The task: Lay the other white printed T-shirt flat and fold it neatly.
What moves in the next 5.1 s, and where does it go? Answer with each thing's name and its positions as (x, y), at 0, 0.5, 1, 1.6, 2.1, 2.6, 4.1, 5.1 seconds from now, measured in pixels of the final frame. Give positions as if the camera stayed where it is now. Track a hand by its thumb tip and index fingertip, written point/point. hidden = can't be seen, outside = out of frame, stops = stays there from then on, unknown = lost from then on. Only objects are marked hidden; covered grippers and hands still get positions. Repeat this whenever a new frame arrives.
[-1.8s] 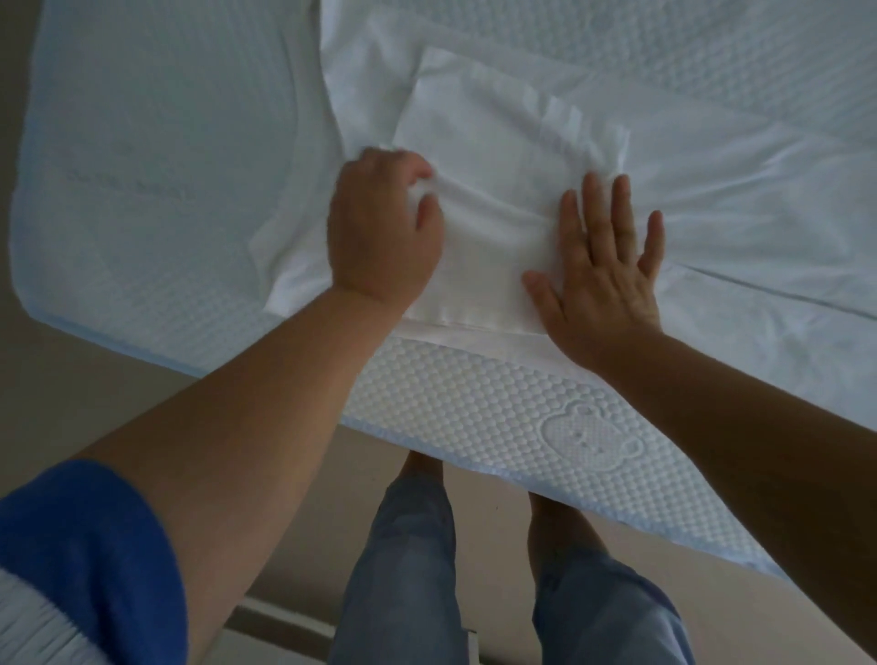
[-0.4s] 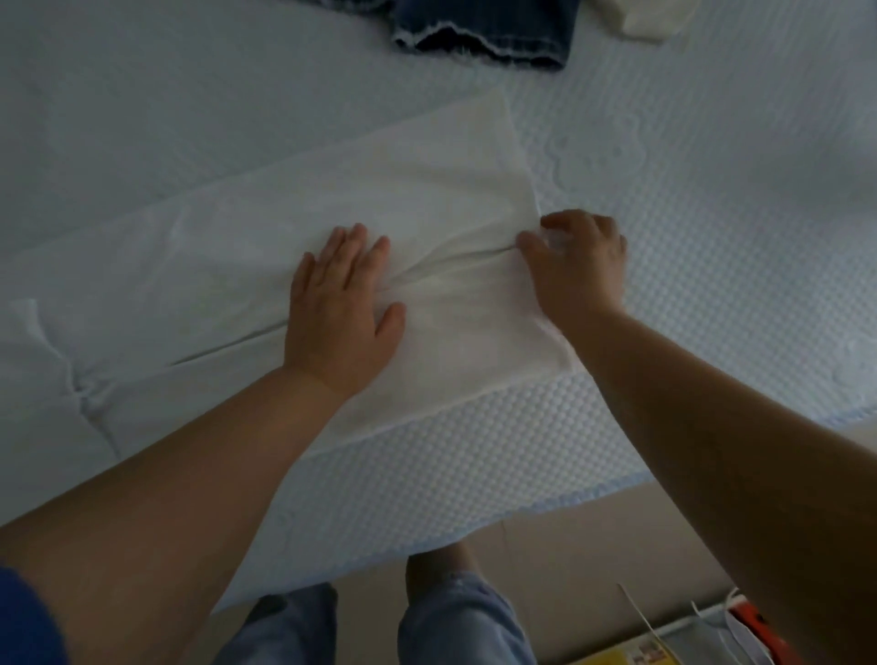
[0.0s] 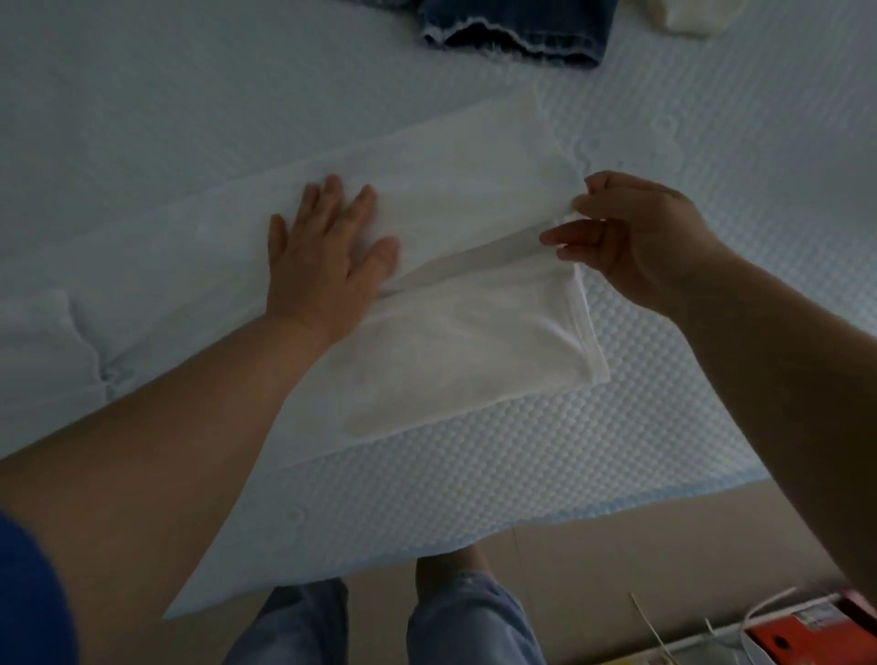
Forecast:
white T-shirt with colorful cartoon print: (274, 308) (260, 298) (266, 285) (259, 309) (187, 345) (73, 374) (64, 386) (52, 374)
left hand: (390, 240)/(365, 189) (401, 278)/(360, 178) (427, 240)/(394, 155) (419, 313)/(411, 252) (382, 271)/(380, 244) (84, 302)/(138, 323) (20, 413)/outside (150, 260)/(140, 213)
right hand: (565, 209)/(575, 201) (548, 233)/(551, 218) (443, 208)/(446, 130) (529, 227)/(580, 220) (486, 208)/(507, 219) (78, 389)/(97, 330) (292, 405)/(309, 383) (309, 443)/(325, 462)

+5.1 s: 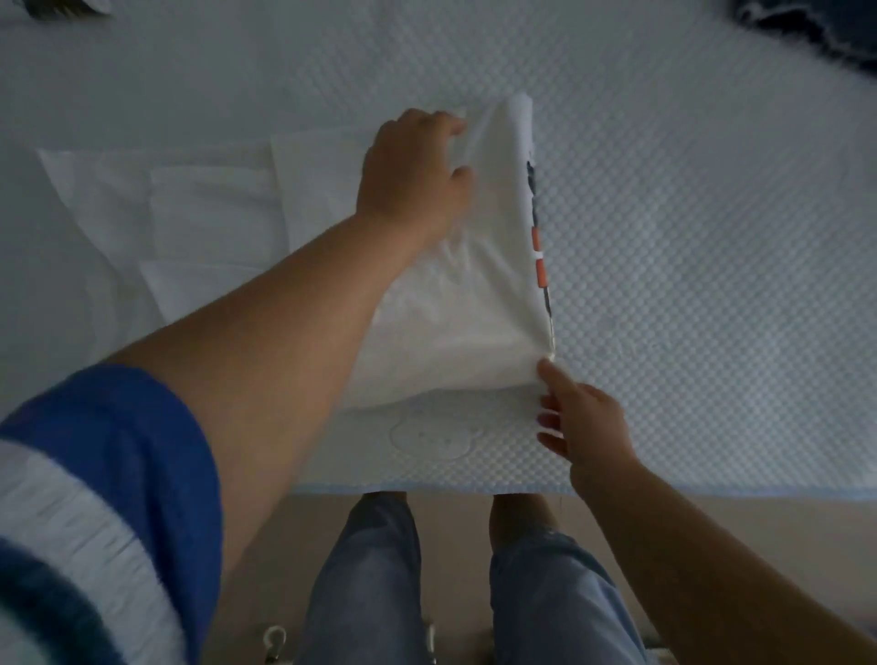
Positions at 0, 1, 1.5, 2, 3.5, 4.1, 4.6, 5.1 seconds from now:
white T-shirt with colorful cartoon print: (336, 247) (444, 281) (362, 253) (359, 259) (210, 263) (233, 255) (233, 255) (214, 258)
left hand: (460, 164)/(451, 120) (572, 101)/(551, 95) (525, 300)/(515, 232) (429, 268)/(404, 208) (78, 336)/(79, 348) (164, 275)/(137, 213) (146, 303)/(108, 250) (111, 394)/(116, 398)
right hand: (537, 362)/(536, 384) (564, 371)/(556, 391) (553, 364)/(556, 376) (540, 233)/(539, 257) (171, 316)/(181, 237) (185, 291)/(205, 214) (243, 395)/(249, 329) (216, 427)/(183, 344)

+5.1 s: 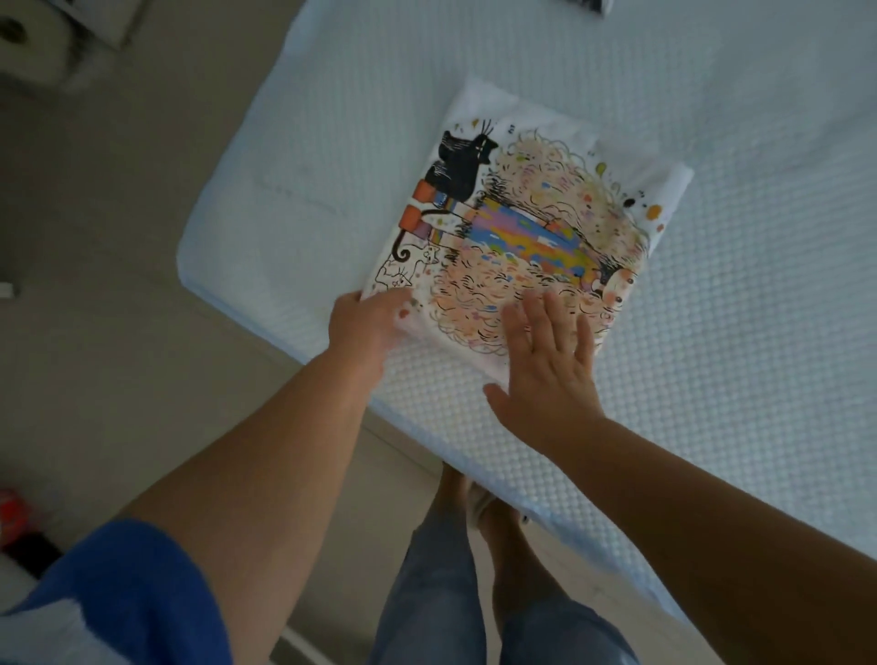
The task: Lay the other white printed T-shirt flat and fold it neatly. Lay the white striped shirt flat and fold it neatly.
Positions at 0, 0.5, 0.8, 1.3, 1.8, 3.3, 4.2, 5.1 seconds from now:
white T-shirt with colorful cartoon print: (528, 233) (527, 207) (507, 155) (438, 201) (453, 144) outside outside outside
left hand: (411, 293)/(397, 296) (429, 202)/(439, 206) (309, 201)/(343, 213) (276, 100)/(306, 120) (316, 74)/(318, 94) outside outside (603, 254)/(586, 247)
right hand: (478, 373)/(509, 292) (470, 304)/(474, 232) (484, 162)/(475, 95) (450, 45)/(451, 86) (499, 95)/(496, 114) outside outside (822, 449)/(796, 440)

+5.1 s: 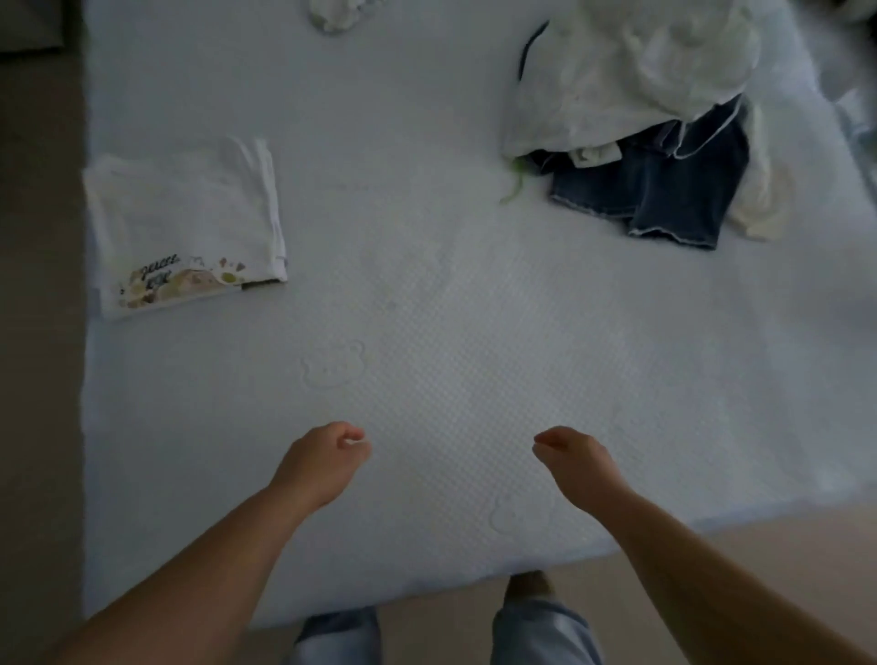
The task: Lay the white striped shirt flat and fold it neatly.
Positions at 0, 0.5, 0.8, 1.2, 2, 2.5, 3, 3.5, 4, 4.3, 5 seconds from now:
white striped shirt: (633, 71) (633, 71) (633, 71) (600, 119) (495, 277) (423, 340) (444, 521) (386, 544) (462, 369) (530, 361) (563, 389)
left hand: (364, 444)/(359, 436) (483, 286)/(460, 261) (481, 300)/(458, 270) (485, 300)/(458, 263) (453, 371)/(467, 357) (337, 485)/(322, 432) (454, 399)/(456, 436) unknown
right hand: (532, 443)/(529, 438) (569, 237)/(579, 220) (565, 154)/(562, 107) (550, 215)/(540, 208) (502, 399)/(529, 300) (464, 333)/(469, 344) (428, 568)/(400, 527) (497, 340)/(509, 352) (660, 190)/(652, 144) outside/(784, 111) outside

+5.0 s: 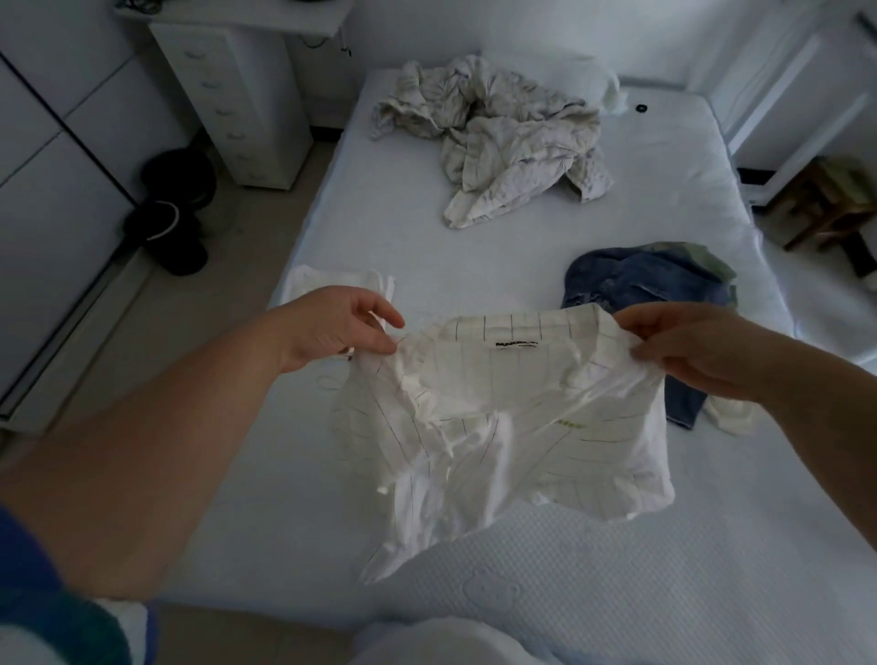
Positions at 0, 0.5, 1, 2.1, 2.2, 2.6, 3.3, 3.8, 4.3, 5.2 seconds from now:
white striped shirt: (500, 425) (523, 409) (541, 438) (708, 405) (723, 393) (598, 418) (447, 451) (442, 463) (451, 491) (443, 507)
left hand: (395, 350)/(405, 335) (430, 294)/(412, 306) (479, 315)/(439, 336) (690, 231)/(686, 243) (710, 222)/(709, 230) (520, 331)/(522, 328) (334, 416)/(350, 408) (354, 537)/(361, 533) (400, 583)/(395, 593) (373, 602)/(369, 607)
right hand: (633, 358)/(594, 342) (621, 331)/(626, 360) (689, 405)/(687, 407) outside outside (670, 541)/(657, 537) (349, 558)/(348, 551) (450, 560)/(452, 554) (516, 544)/(523, 562) (555, 555)/(558, 552)

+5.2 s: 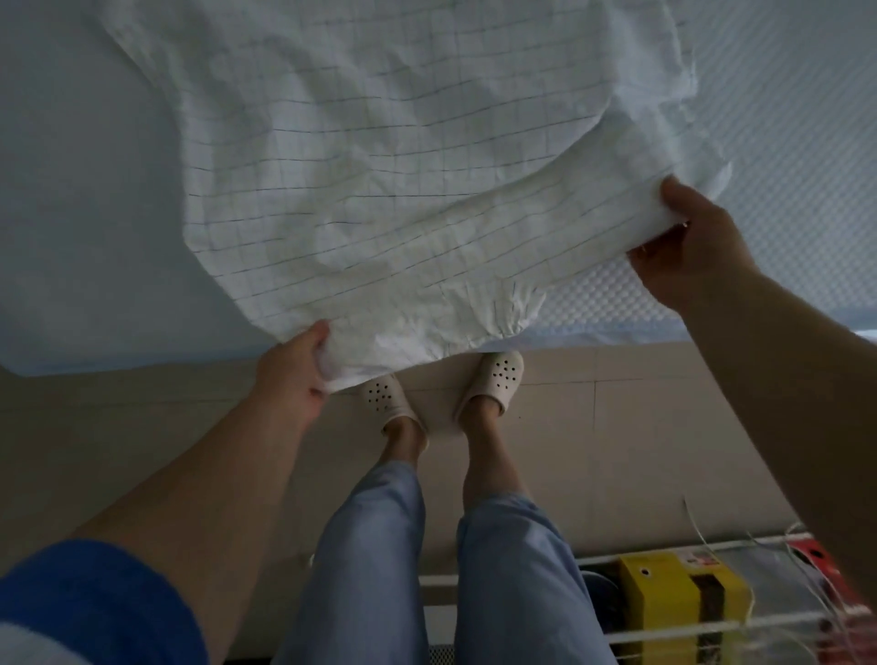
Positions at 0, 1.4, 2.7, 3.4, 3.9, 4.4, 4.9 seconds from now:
white striped shirt: (418, 158) (457, 73) (485, 14) outside outside outside outside
left hand: (331, 321)/(333, 328) (511, 77)/(485, 34) outside outside outside outside outside
right hand: (646, 183)/(641, 186) (708, 90)/(713, 100) outside outside outside outside outside

